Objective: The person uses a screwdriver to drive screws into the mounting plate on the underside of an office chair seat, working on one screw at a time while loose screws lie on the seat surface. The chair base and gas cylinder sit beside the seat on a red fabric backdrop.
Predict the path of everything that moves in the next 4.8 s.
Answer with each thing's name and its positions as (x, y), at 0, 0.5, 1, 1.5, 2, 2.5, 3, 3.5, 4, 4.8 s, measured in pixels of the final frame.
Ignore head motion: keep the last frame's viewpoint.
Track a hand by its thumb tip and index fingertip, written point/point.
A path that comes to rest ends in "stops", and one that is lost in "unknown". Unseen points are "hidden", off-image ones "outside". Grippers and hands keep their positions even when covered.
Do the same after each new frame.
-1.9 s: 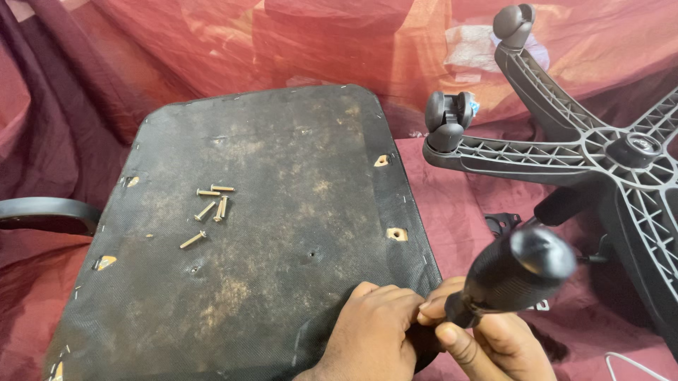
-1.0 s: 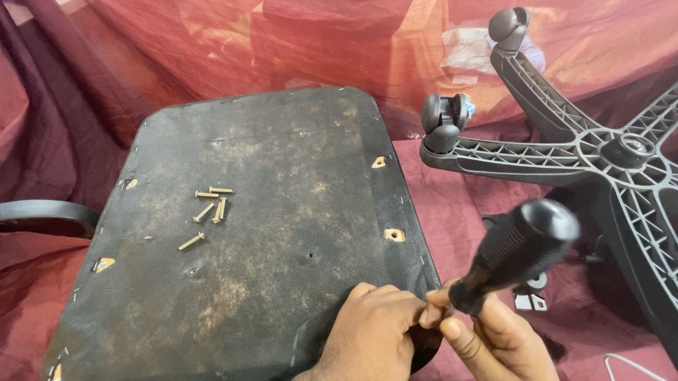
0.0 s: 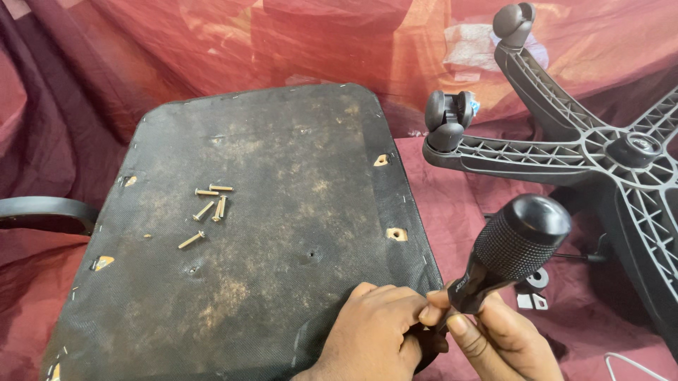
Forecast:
black-handled screwdriver: (503, 255) (513, 275) (513, 255) (507, 263) (509, 264) (486, 274) (488, 256) (488, 280) (484, 279) (497, 284)
left hand: (416, 336)/(424, 324) (420, 337)/(421, 325) (425, 333)/(426, 320) (429, 337)/(428, 322) (434, 341)/(423, 323) (415, 339)/(423, 318) (406, 337)/(423, 322) (404, 334)/(425, 322) (423, 337)/(423, 322) (428, 341)/(424, 323)
right hand: (454, 324)/(441, 301) (447, 334)/(442, 313) (453, 323)/(443, 301) (438, 335)/(448, 302) (445, 331)/(434, 312) (435, 337)/(436, 313) (439, 332)/(436, 309) (436, 336)/(436, 315) (429, 340)/(438, 303) (432, 335)/(437, 314)

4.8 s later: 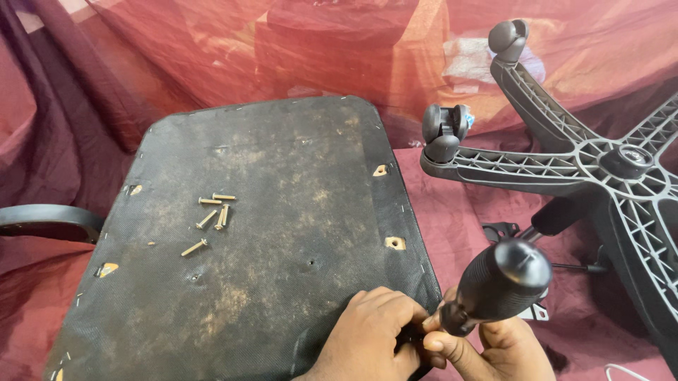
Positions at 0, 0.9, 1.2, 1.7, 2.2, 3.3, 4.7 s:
black-handled screwdriver: (492, 289) (462, 301) (479, 274) (478, 290) (479, 287) (486, 279) (489, 287)
left hand: (424, 345)/(420, 327) (415, 345)/(419, 325) (408, 344)/(416, 328) (425, 345)/(414, 330) (426, 346)/(416, 327) (426, 345)/(425, 328) (432, 347)/(428, 326)

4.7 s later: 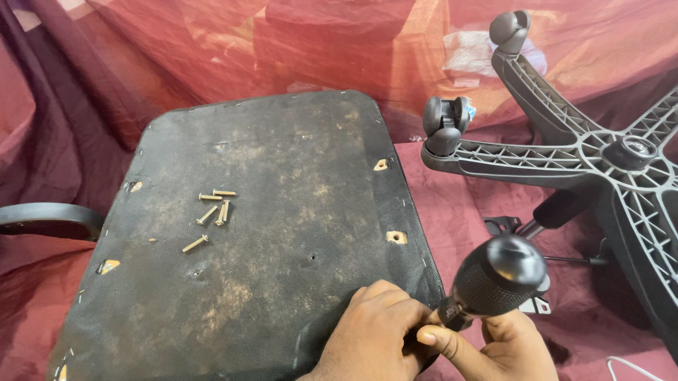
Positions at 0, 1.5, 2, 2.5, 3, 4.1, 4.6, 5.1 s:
black-handled screwdriver: (488, 284) (493, 278) (472, 258) (500, 263) (506, 266) (476, 269) (430, 265) (459, 282)
left hand: (432, 344)/(428, 324) (428, 343)/(428, 324) (428, 347)/(421, 327) (426, 347)/(425, 313) (439, 345)/(426, 324) (439, 344)/(431, 301) (420, 348)/(422, 306) (433, 345)/(429, 295)
right hand: (423, 338)/(438, 308) (424, 343)/(444, 319) (435, 333)/(429, 316) (441, 333)/(436, 321) (431, 337)/(447, 318) (429, 335)/(434, 319) (431, 341)/(425, 321) (433, 338)/(427, 319)

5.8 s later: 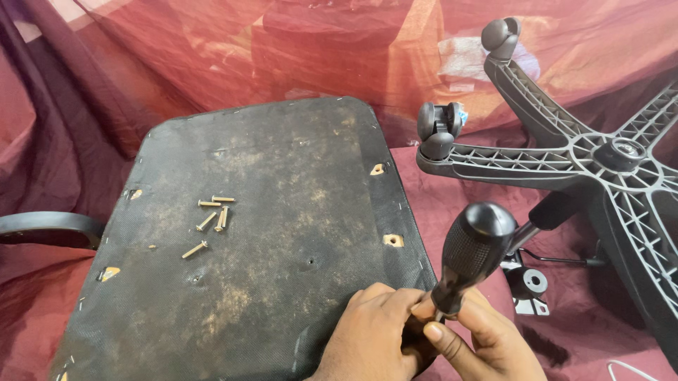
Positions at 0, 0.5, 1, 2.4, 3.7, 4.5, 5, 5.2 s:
black-handled screwdriver: (470, 257) (494, 261) (465, 264) (483, 283) (455, 262) (471, 260) (467, 270) (470, 270)
left hand: (432, 344)/(425, 302) (432, 346)/(427, 299) (433, 345)/(426, 305) (427, 348)/(426, 313) (408, 338)/(423, 323) (423, 350)/(419, 332) (411, 350)/(417, 327) (422, 350)/(417, 329)
right hand: (428, 334)/(421, 313) (438, 335)/(437, 313) (431, 340)/(432, 323) (434, 341)/(430, 317) (428, 334)/(420, 318) (432, 332)/(430, 303) (434, 334)/(424, 319) (435, 334)/(429, 315)

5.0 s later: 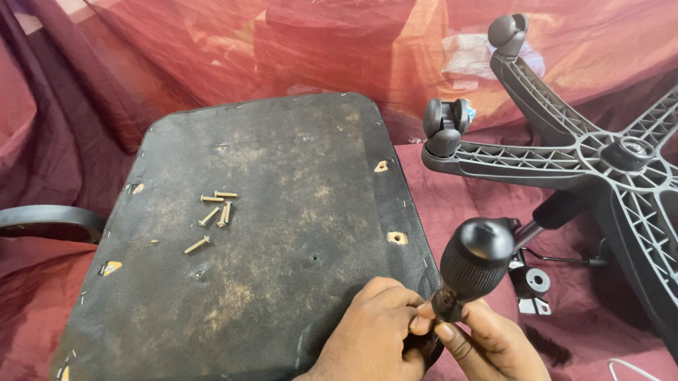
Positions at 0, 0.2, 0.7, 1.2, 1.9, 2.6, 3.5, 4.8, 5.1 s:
black-handled screwdriver: (471, 268) (475, 269) (483, 275) (487, 286) (487, 252) (465, 255) (478, 282) (487, 284) (501, 293)
left hand: (415, 348)/(422, 325) (427, 348)/(422, 327) (422, 344)/(428, 330) (429, 343)/(421, 326) (421, 348)/(423, 317) (407, 338)/(423, 321) (427, 341)/(421, 292) (425, 348)/(417, 332) (424, 347)/(418, 329)
right hand: (439, 332)/(428, 317) (439, 332)/(433, 313) (434, 333)/(434, 317) (429, 339)/(434, 317) (443, 326)/(434, 307) (435, 335)/(429, 309) (427, 341)/(435, 306) (433, 339)/(432, 322) (433, 340)/(434, 320)

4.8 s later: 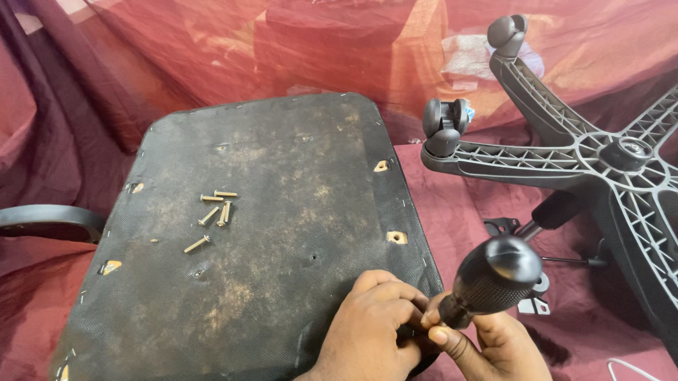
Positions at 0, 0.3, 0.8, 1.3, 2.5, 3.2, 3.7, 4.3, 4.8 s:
black-handled screwdriver: (487, 283) (502, 292) (490, 280) (490, 282) (468, 280) (489, 279) (469, 275) (489, 268) (493, 278)
left hand: (425, 346)/(417, 330) (425, 345)/(419, 327) (428, 344)/(423, 328) (429, 344)/(424, 328) (404, 338)/(424, 321) (421, 340)/(421, 325) (420, 341)/(417, 317) (422, 344)/(419, 320) (417, 341)/(416, 326)

